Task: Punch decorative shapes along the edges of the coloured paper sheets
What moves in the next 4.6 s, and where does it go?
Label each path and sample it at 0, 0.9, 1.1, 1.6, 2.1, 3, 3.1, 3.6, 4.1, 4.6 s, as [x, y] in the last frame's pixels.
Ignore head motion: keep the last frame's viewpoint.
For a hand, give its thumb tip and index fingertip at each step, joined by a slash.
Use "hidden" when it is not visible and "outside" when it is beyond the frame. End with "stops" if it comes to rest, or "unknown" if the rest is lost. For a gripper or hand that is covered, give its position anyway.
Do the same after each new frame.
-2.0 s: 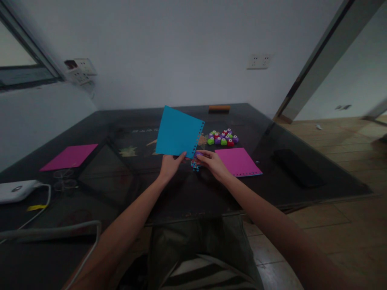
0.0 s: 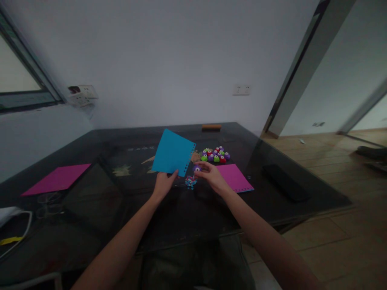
blue paper sheet: [173, 154] [178, 156] [178, 156] [178, 157] [182, 157] [197, 164] [198, 164] [209, 165] [230, 173] [230, 177]
small purple craft punch: [197, 170] [232, 145] [231, 150] [228, 149] [227, 151] hidden hidden hidden hidden hidden
left hand: [178, 171]/[177, 175] [180, 173]/[178, 176] [180, 173]/[178, 177] [180, 173]/[178, 177] [181, 173]/[179, 177] [185, 175]/[184, 178] [186, 176]/[185, 177] [197, 173]/[197, 170] [210, 176]/[214, 173] [216, 183]/[218, 178]
right hand: [195, 173]/[195, 164] [229, 146]/[230, 144] [229, 151]/[229, 148] [227, 150]/[227, 147] [227, 149]/[227, 147] [212, 162]/[214, 161] [212, 162]/[214, 160] [223, 162]/[224, 157] [242, 172]/[241, 165] [241, 174]/[240, 168]

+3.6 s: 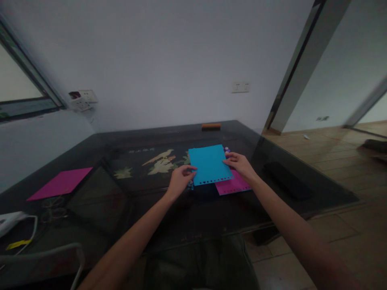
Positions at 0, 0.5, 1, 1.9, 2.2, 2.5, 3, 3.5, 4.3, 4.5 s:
blue paper sheet: [209, 164] [231, 172] [231, 175] stops
left hand: [196, 173]/[197, 170] [210, 175]/[214, 172] [216, 182]/[219, 177] [221, 188]/[220, 180] [221, 189]/[220, 180] [221, 189]/[221, 180] [221, 186]/[220, 178] [212, 175]/[212, 166] [216, 183]/[220, 176] [225, 197]/[228, 189]
right hand: [223, 161]/[224, 156] [243, 171]/[242, 164] [242, 172]/[241, 166] [243, 168]/[243, 166] [243, 169]/[242, 167] [242, 170]/[241, 167] [242, 169]/[241, 167] [242, 167]/[240, 164] [244, 172]/[242, 167] [248, 187]/[243, 179]

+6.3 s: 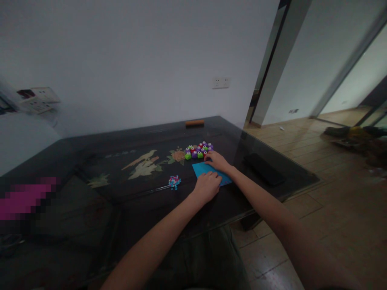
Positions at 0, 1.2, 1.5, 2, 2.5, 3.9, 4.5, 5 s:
left hand: [218, 184]/[219, 183] [221, 184]/[220, 181] [189, 181]/[185, 187] [175, 213]/[167, 219] stops
right hand: [206, 162]/[205, 162] [207, 156]/[207, 156] [200, 162]/[205, 162] [181, 220]/[192, 213] stops

